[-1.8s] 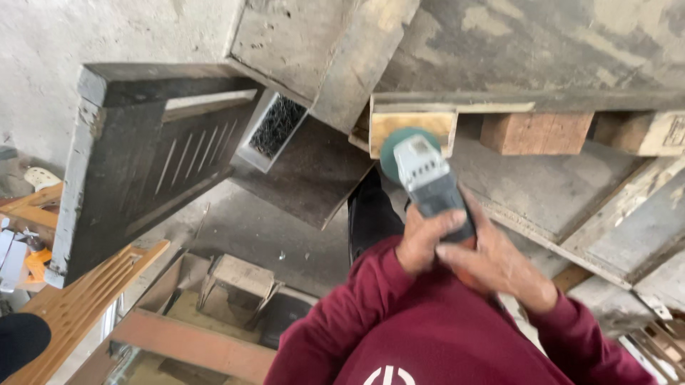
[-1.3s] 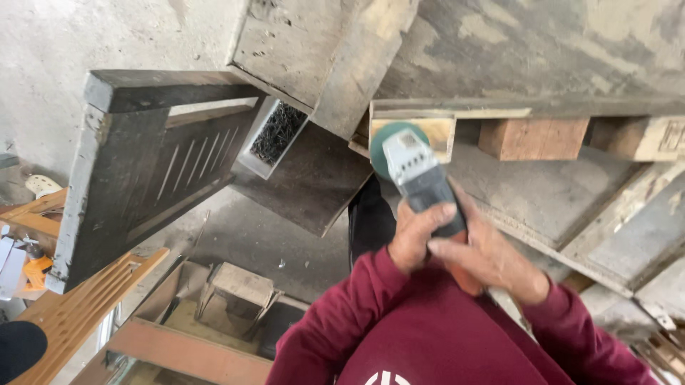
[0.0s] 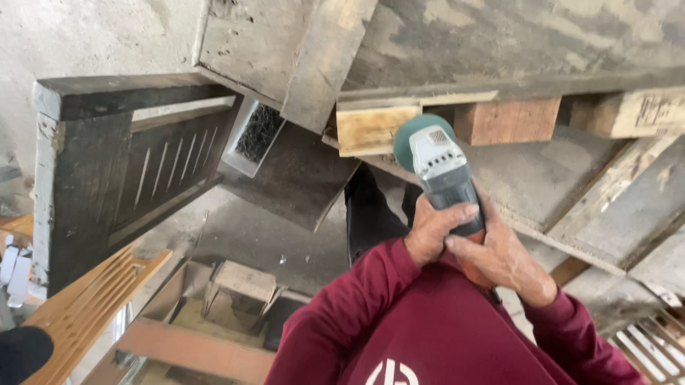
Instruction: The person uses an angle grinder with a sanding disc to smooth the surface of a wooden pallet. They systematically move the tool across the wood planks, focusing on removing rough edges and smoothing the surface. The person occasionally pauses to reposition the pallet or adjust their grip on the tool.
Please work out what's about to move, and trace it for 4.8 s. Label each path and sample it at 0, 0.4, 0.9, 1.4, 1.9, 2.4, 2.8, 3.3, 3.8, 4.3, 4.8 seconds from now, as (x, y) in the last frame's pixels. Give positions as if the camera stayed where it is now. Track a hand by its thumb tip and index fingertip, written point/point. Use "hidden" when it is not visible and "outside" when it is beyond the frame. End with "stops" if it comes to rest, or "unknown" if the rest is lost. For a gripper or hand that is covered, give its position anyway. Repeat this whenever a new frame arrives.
angle grinder with green sanding disc: (447, 184) (443, 202) (436, 196) (426, 204) (406, 190) (434, 115) (394, 110) (436, 115) (392, 167) (410, 202) (443, 186)
left hand: (468, 213)/(472, 203) (468, 222)/(471, 207) (457, 227)/(460, 210) (447, 219)/(449, 200) (424, 212)/(430, 196) (461, 137)/(457, 116) (422, 126)/(419, 110) (460, 134)/(457, 111) (415, 184)/(417, 169) (429, 221)/(431, 201) (464, 208)/(465, 194)
right hand: (455, 247)/(472, 192) (448, 256)/(469, 195) (445, 258)/(462, 195) (435, 255)/(447, 188) (417, 247)/(432, 181) (450, 172)/(460, 102) (415, 159)/(413, 87) (443, 172)/(461, 98) (401, 230)/(412, 159) (416, 255)/(433, 190) (444, 246)/(467, 178)

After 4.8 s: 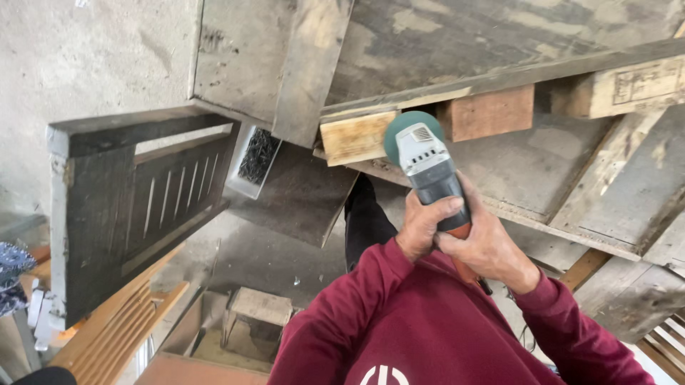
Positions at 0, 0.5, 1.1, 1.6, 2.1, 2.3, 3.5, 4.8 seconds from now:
angle grinder with green sanding disc: (433, 181) (486, 149) (584, 131) (499, 151) (570, 135) (603, 123) (627, 111) outside
left hand: (456, 199)/(456, 185) (508, 168)/(505, 155) (598, 152)/(592, 137) (517, 167)/(513, 151) (590, 156)/(584, 142) (621, 145)/(614, 134) (654, 128)/(639, 120) outside
right hand: (441, 238)/(455, 170) (488, 206)/(510, 140) (580, 188)/(621, 119) (510, 205)/(526, 134) (571, 188)/(601, 124) (602, 177)/(635, 114) (639, 162)/(653, 101) outside

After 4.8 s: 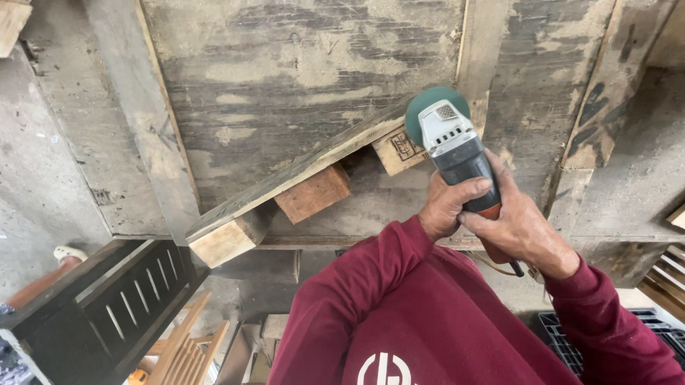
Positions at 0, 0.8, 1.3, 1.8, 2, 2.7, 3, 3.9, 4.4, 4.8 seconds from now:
angle grinder with green sanding disc: (462, 163) (435, 177) (452, 175) (492, 153) (491, 154) (359, 212) (336, 247) (300, 267) (293, 273) (294, 282)
left hand: (483, 184)/(483, 164) (460, 198)/(460, 175) (477, 194)/(475, 169) (517, 177)/(516, 154) (513, 181)/(511, 161) (377, 232)/(381, 210) (350, 268)/(354, 247) (314, 283)/(322, 265) (312, 289)/(317, 271) (308, 296)/(313, 275)
right hand: (464, 218)/(489, 150) (446, 231)/(467, 161) (461, 226)/(480, 157) (493, 210)/(521, 140) (488, 210)/(520, 142) (366, 266)/(380, 199) (335, 300)/(352, 236) (305, 314)/(313, 256) (300, 324)/(303, 263) (304, 326)/(307, 266)

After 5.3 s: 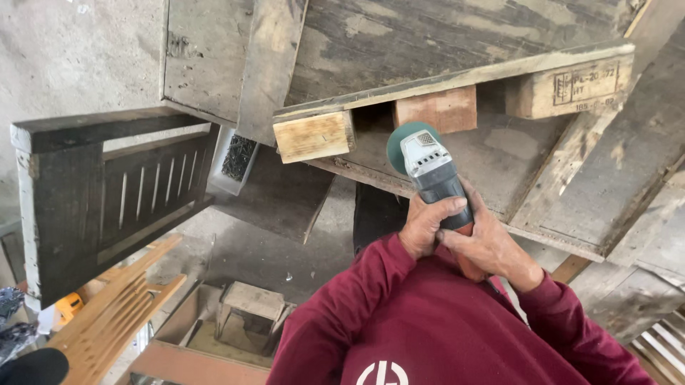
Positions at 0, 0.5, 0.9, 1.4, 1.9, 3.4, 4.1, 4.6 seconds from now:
angle grinder with green sanding disc: (437, 184) (443, 190) (471, 187) (469, 188) (496, 182) (454, 162) (493, 147) (489, 148)
left hand: (455, 200)/(455, 187) (461, 210)/(462, 194) (491, 208)/(492, 190) (488, 208)/(485, 186) (513, 204)/(513, 186) (473, 176)/(473, 164) (516, 166)/(511, 153) (509, 168)/(505, 157)
right hand: (439, 233)/(452, 173) (448, 241)/(464, 181) (473, 237)/(494, 180) (465, 237)/(486, 179) (485, 230)/(518, 175) (454, 208)/(469, 152) (488, 198)/(514, 145) (488, 200)/(508, 145)

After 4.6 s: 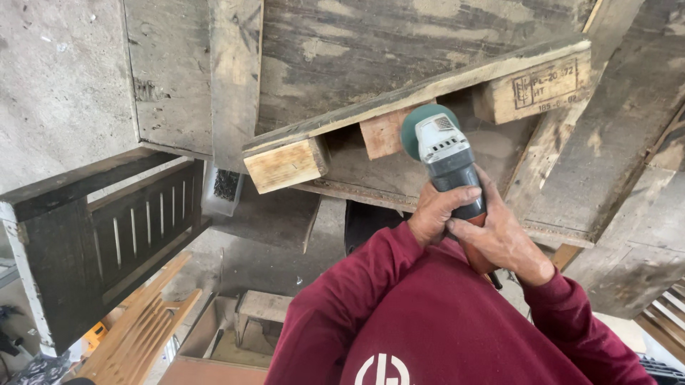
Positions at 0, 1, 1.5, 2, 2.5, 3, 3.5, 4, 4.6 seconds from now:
angle grinder with green sanding disc: (453, 171) (461, 180) (460, 194) (454, 195) (446, 196) (417, 216) (443, 215) (468, 205) (418, 204)
left hand: (472, 192)/(471, 177) (479, 203)/(480, 189) (482, 210)/(482, 193) (474, 220)/(474, 204) (467, 220)/(467, 202) (436, 240)/(438, 224) (461, 237)/(461, 214) (488, 229)/(487, 208) (436, 225)/(438, 206)
right hand: (452, 227)/(472, 166) (459, 238)/(484, 179) (458, 243)/(481, 183) (454, 252)/(474, 196) (450, 254)/(467, 198) (425, 268)/(435, 208) (445, 264)/(464, 207) (466, 256)/(489, 200) (419, 258)/(440, 196)

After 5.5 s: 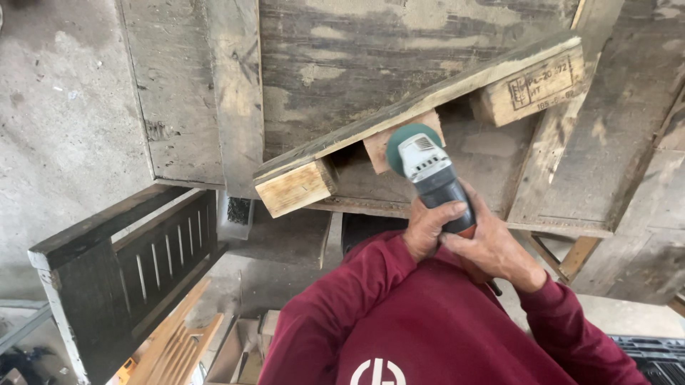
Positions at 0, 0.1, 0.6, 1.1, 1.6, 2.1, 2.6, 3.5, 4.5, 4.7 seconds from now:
angle grinder with green sanding disc: (438, 187) (456, 181) (459, 157) (549, 124) (584, 136) (560, 142) (604, 120) (572, 151) (544, 142) (546, 148)
left hand: (459, 203)/(458, 187) (478, 201)/(476, 184) (483, 174)/(481, 160) (575, 142)/(567, 129) (615, 156)/(604, 138) (591, 158)/(583, 145) (638, 139)/(627, 123) (603, 173)/(594, 160) (578, 170)/(573, 158) (580, 168)/(572, 157)
right hand: (443, 238)/(459, 176) (461, 234)/(475, 174) (478, 209)/(485, 141) (561, 182)/(576, 117) (586, 191)/(609, 129) (565, 196)/(585, 132) (604, 175)/(632, 120) (579, 208)/(595, 149) (559, 205)/(563, 157) (556, 205)/(563, 151)

